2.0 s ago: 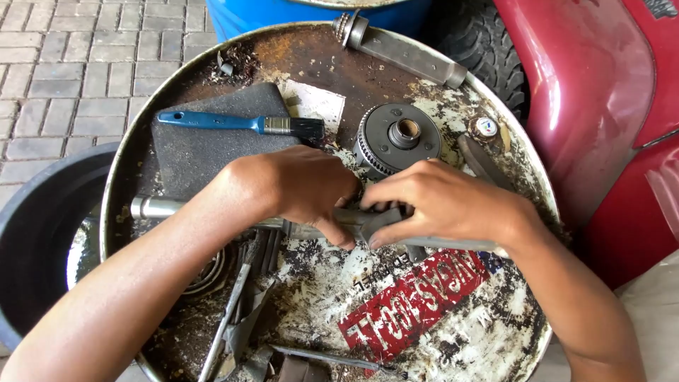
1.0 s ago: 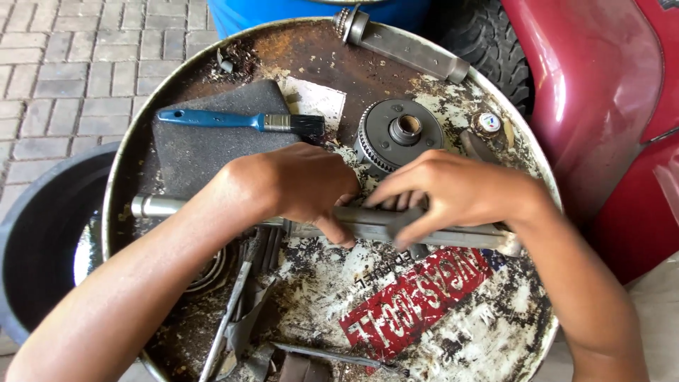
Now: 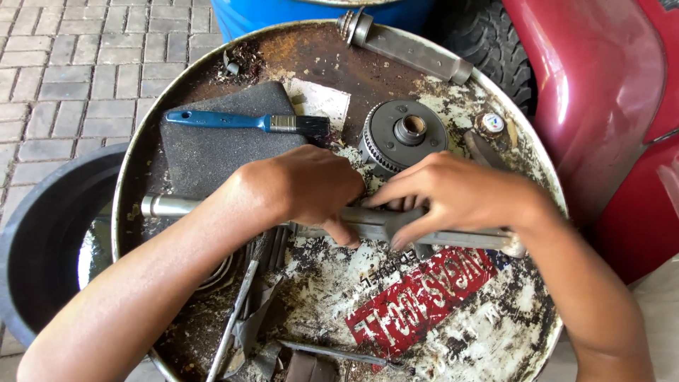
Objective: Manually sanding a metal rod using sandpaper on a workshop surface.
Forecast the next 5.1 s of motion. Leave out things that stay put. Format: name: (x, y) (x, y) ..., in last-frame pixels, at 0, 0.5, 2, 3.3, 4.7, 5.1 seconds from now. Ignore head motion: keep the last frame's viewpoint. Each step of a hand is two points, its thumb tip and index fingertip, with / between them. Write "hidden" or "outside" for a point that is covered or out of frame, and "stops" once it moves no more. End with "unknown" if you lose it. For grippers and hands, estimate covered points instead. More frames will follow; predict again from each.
small dark gray sandpaper piece: (401, 224) (412, 218) (401, 224) (417, 218) (419, 229) (419, 234)
right hand: (396, 249)/(369, 211) (402, 245)/(375, 207) (390, 247)/(365, 208) (406, 227)/(397, 228) (414, 254)/(421, 229) (416, 257)/(426, 232)

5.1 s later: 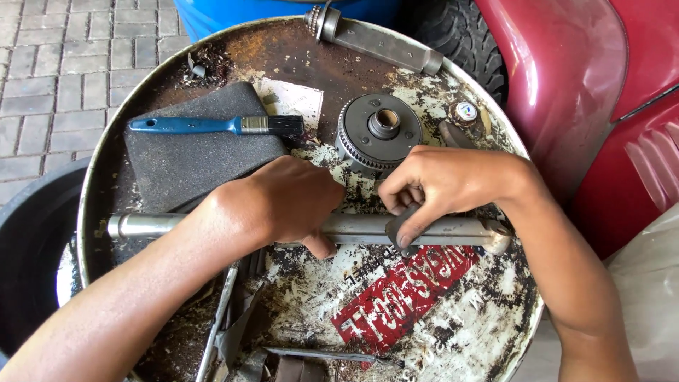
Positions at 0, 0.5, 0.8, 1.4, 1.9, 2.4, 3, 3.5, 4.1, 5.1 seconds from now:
small dark gray sandpaper piece: (400, 227) (403, 229) (360, 225) (382, 222) (388, 223) (388, 221) (363, 221) (379, 221) (382, 221) (379, 211)
right hand: (399, 250)/(408, 225) (406, 250)/(418, 223) (361, 248)/(377, 221) (375, 243)/(368, 219) (378, 244)/(346, 215) (376, 242)/(344, 209) (356, 242)/(342, 205) (372, 243)/(350, 220) (373, 243)/(348, 205) (365, 226)/(374, 209)

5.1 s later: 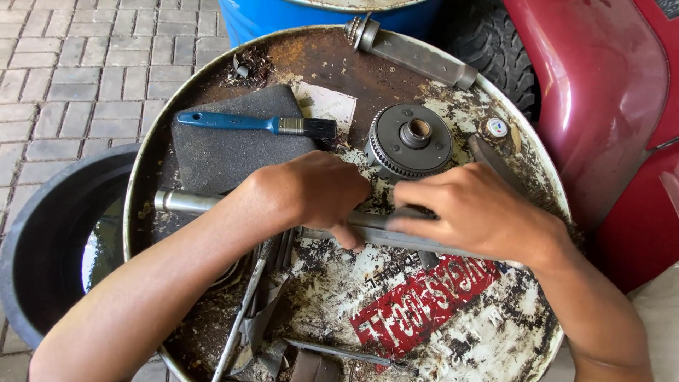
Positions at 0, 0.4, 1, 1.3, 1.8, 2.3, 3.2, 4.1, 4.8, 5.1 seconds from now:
small dark gray sandpaper piece: (406, 216) (416, 222) (422, 224) (428, 224) (405, 229) (409, 233) (415, 229) (396, 230) (388, 240) (397, 232)
right hand: (391, 230)/(401, 214) (399, 234)/(396, 230) (409, 240)/(398, 232) (420, 239)/(408, 230) (398, 235)/(404, 234) (400, 240)/(402, 245) (398, 243)/(394, 235) (396, 243)/(387, 233) (393, 255)/(391, 219) (400, 246)/(391, 222)

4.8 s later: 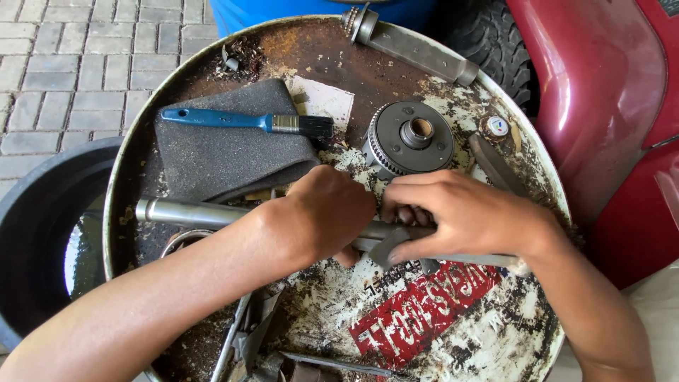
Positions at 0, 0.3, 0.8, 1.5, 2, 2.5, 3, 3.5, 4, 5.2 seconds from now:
small dark gray sandpaper piece: (389, 245) (399, 238) (387, 247) (387, 248) (404, 235) (417, 225) (415, 215) (400, 244) (399, 227) (394, 243)
left hand: (347, 266)/(339, 223) (350, 262)/(341, 225) (347, 260)/(340, 224) (345, 261)/(343, 223) (345, 268)/(345, 225) (354, 264)/(346, 224) (358, 259)/(348, 226) (357, 259)/(351, 224) (354, 261)/(349, 228) (375, 258)/(346, 227)
right hand: (395, 261)/(392, 223) (403, 252)/(393, 226) (393, 263)/(390, 225) (395, 265)/(389, 225) (410, 232)/(393, 222) (422, 225)/(400, 224) (437, 249)/(411, 226) (408, 260)/(400, 264) (406, 251)/(402, 250) (399, 264)/(395, 270)

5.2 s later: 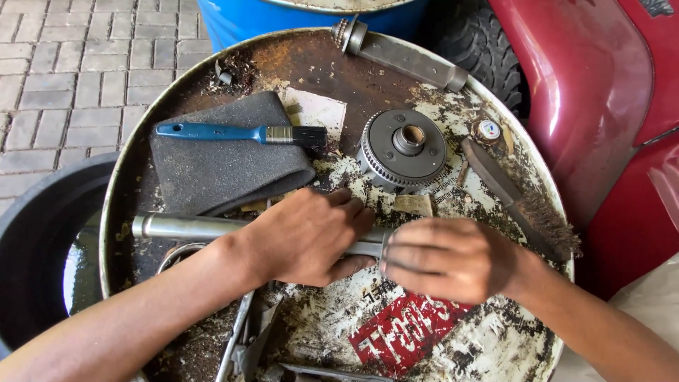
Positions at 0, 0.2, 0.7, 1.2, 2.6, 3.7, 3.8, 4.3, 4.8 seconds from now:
small dark gray sandpaper piece: (386, 253) (387, 237) (389, 247) (388, 248) (428, 254) (376, 252) (384, 245) (399, 243) (402, 246)
right hand: (392, 273)/(388, 279) (393, 253)/(389, 257) (395, 267)/(392, 268) (393, 267)/(392, 270) (421, 258)/(412, 259) (380, 267)/(386, 242) (390, 260)/(385, 243) (405, 259)/(407, 246) (408, 261)/(421, 239)

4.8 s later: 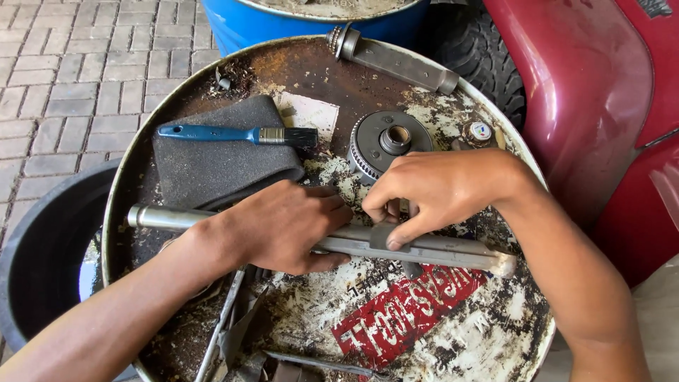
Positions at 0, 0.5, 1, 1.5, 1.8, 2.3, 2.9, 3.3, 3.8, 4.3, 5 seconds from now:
small dark gray sandpaper piece: (385, 237) (360, 234) (344, 238) (349, 236) (366, 235) (341, 242) (363, 242) (359, 236) (368, 233) (341, 242) (364, 231)
left hand: (346, 264)/(333, 230) (341, 263)/(327, 232) (345, 264)/(309, 235) (342, 264)/(327, 225) (341, 266)/(331, 229) (342, 267)/(326, 227) (339, 265)/(332, 229) (339, 266)/(323, 236) (340, 266)/(341, 225) (342, 267)/(321, 232) (340, 265)/(328, 229)
right hand: (391, 252)/(403, 231) (369, 251)/(381, 237) (348, 260)/(378, 233) (357, 253)/(374, 228) (376, 252)/(377, 239) (347, 258)/(375, 230) (373, 256)/(376, 241) (368, 253)/(372, 240) (373, 248)/(375, 233) (348, 262)/(373, 236) (366, 249)/(388, 235)

